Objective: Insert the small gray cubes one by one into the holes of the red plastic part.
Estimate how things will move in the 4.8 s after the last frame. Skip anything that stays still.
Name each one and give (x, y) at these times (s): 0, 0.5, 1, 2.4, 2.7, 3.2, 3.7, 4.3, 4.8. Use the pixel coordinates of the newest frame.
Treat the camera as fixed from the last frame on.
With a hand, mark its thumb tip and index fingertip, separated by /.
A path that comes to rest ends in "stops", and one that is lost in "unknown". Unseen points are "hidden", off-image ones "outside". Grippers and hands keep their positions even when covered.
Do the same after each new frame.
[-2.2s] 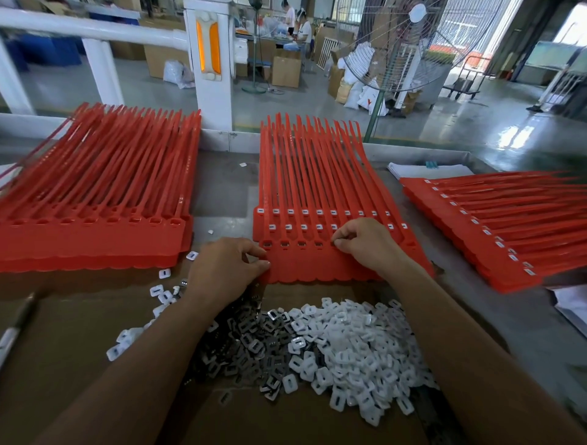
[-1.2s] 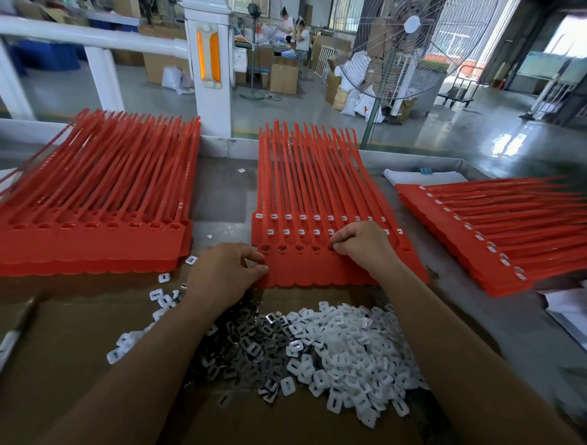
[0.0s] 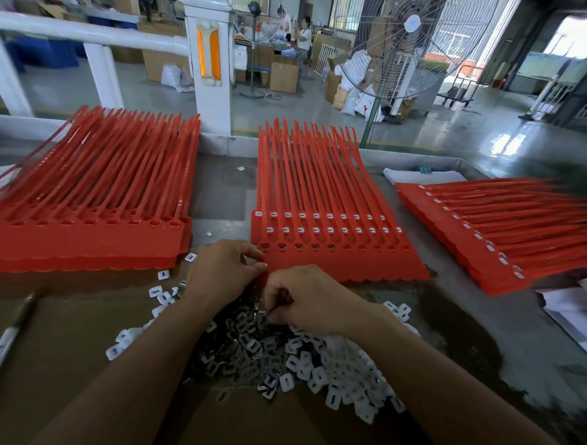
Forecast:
small gray metal insert: (267, 317) (325, 246) (345, 243) stops
small gray metal insert: hidden hidden hidden hidden (268, 322) (276, 295) (342, 242) (370, 237) (361, 242)
right hand: (263, 314)/(260, 306) (324, 244)/(318, 246) (347, 240)/(340, 241) (263, 315)/(254, 305) (263, 319)/(256, 310) (276, 296)/(277, 295) (341, 247)/(336, 240) (367, 240)/(364, 233) (359, 241)/(355, 235)

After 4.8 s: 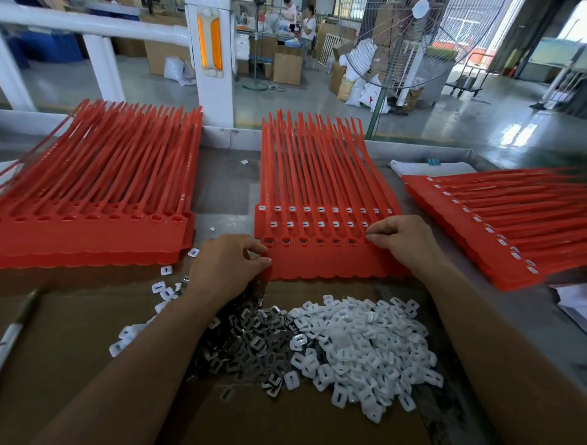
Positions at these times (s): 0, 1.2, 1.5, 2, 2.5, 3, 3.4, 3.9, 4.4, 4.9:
small gray metal insert: hidden hidden hidden (270, 325) (279, 296) (374, 236) (387, 232) (383, 240) stops
right hand: (365, 236)/(361, 230) (361, 232)/(351, 225) (289, 294)/(281, 283) (268, 322)/(260, 314) (279, 292)/(274, 297) (371, 239)/(367, 231) (387, 235)/(381, 229) (383, 243)/(379, 235) (386, 240)/(378, 231) (303, 287)/(295, 281)

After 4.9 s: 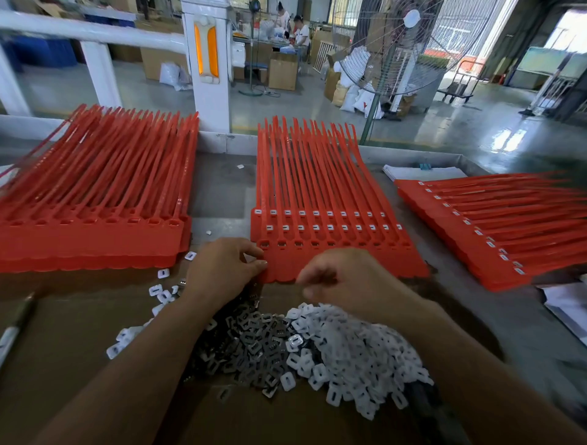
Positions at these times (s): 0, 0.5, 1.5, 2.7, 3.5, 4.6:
small gray metal insert: hidden (275, 325) (298, 285) (388, 243) stops
right hand: (297, 290)/(289, 284) (269, 323)/(267, 321) (296, 284)/(294, 288) (389, 244)/(385, 236) (405, 239)/(390, 226) (257, 319)/(255, 316)

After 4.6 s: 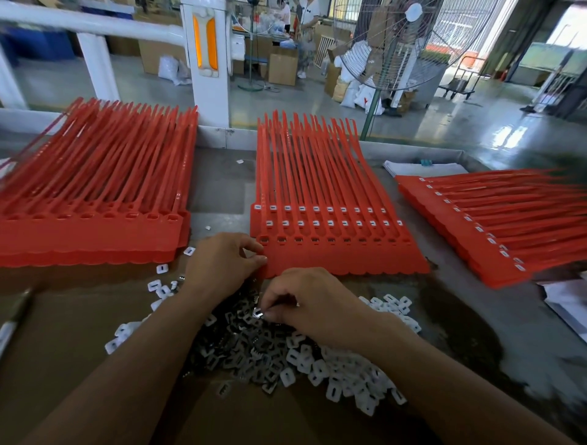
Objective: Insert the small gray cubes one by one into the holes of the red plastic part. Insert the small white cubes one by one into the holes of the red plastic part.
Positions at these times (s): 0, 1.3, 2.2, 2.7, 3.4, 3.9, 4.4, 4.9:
small gray metal insert: (260, 313) (409, 239) (407, 241) (408, 239) (398, 244) stops
small white plastic insert: hidden hidden hidden hidden hidden hidden (321, 303) (324, 290)
left hand: (265, 253)/(263, 245) (264, 254)/(263, 245) (264, 256)/(261, 246) (263, 255)/(262, 244) (262, 257)/(264, 250) (262, 262)/(284, 257) (261, 268)/(280, 258) (267, 268)/(279, 260)
right hand: (257, 312)/(255, 309) (411, 239)/(403, 239) (406, 239)/(402, 236) (412, 240)/(400, 231) (413, 244)/(399, 234) (367, 248)/(358, 241) (317, 306)/(316, 302) (319, 285)/(322, 293)

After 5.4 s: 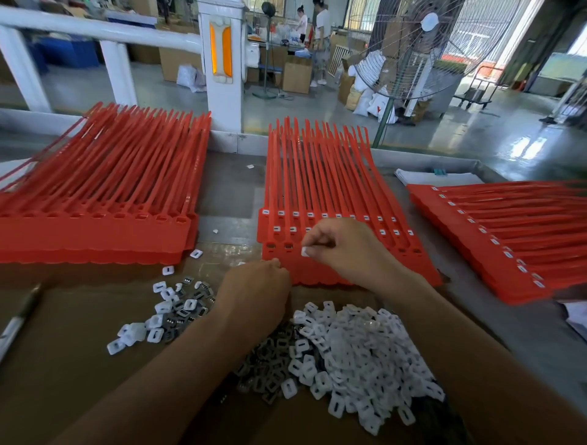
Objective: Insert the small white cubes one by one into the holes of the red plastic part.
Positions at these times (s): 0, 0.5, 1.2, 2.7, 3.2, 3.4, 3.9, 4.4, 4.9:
small white plastic insert: (305, 251) (271, 243) stops
small white plastic insert: hidden hidden hidden (332, 302) (329, 279) (325, 272) (288, 240) (289, 244) (288, 247)
right hand: (300, 249)/(297, 248) (269, 237)/(265, 244) (272, 239)/(271, 240) (325, 304)/(329, 297) (324, 278)/(325, 280) (320, 273)/(320, 274) (285, 237)/(286, 241) (287, 241)/(282, 246) (285, 242)/(289, 236)

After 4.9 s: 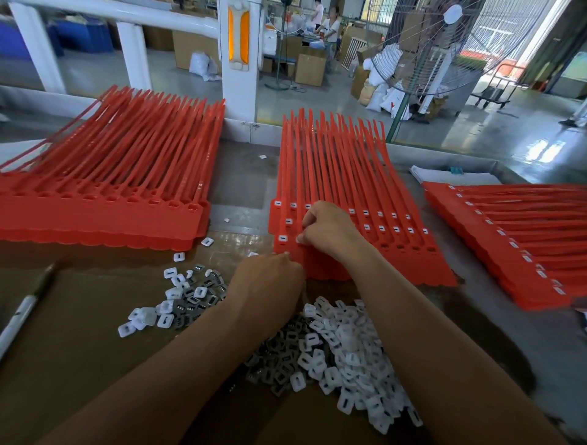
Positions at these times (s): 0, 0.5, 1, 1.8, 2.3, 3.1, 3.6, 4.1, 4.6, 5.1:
small white plastic insert: hidden hidden hidden (359, 291) (331, 245) (316, 241) stops
left hand: (300, 267)/(300, 267) (299, 268)/(302, 267) (294, 267)/(298, 268) (290, 266)/(298, 267) (290, 269)/(299, 261) (292, 268)/(297, 268) (295, 271)/(299, 270) (293, 270)/(300, 268) (288, 270)/(295, 270) (286, 269)/(295, 267)
right hand: (296, 234)/(300, 228) (295, 234)/(301, 229) (328, 261)/(325, 256) (351, 291)/(354, 287) (326, 242)/(327, 243) (312, 238)/(310, 240) (309, 241)/(314, 237) (313, 239)/(318, 237) (344, 260)/(340, 257) (352, 308)/(354, 300)

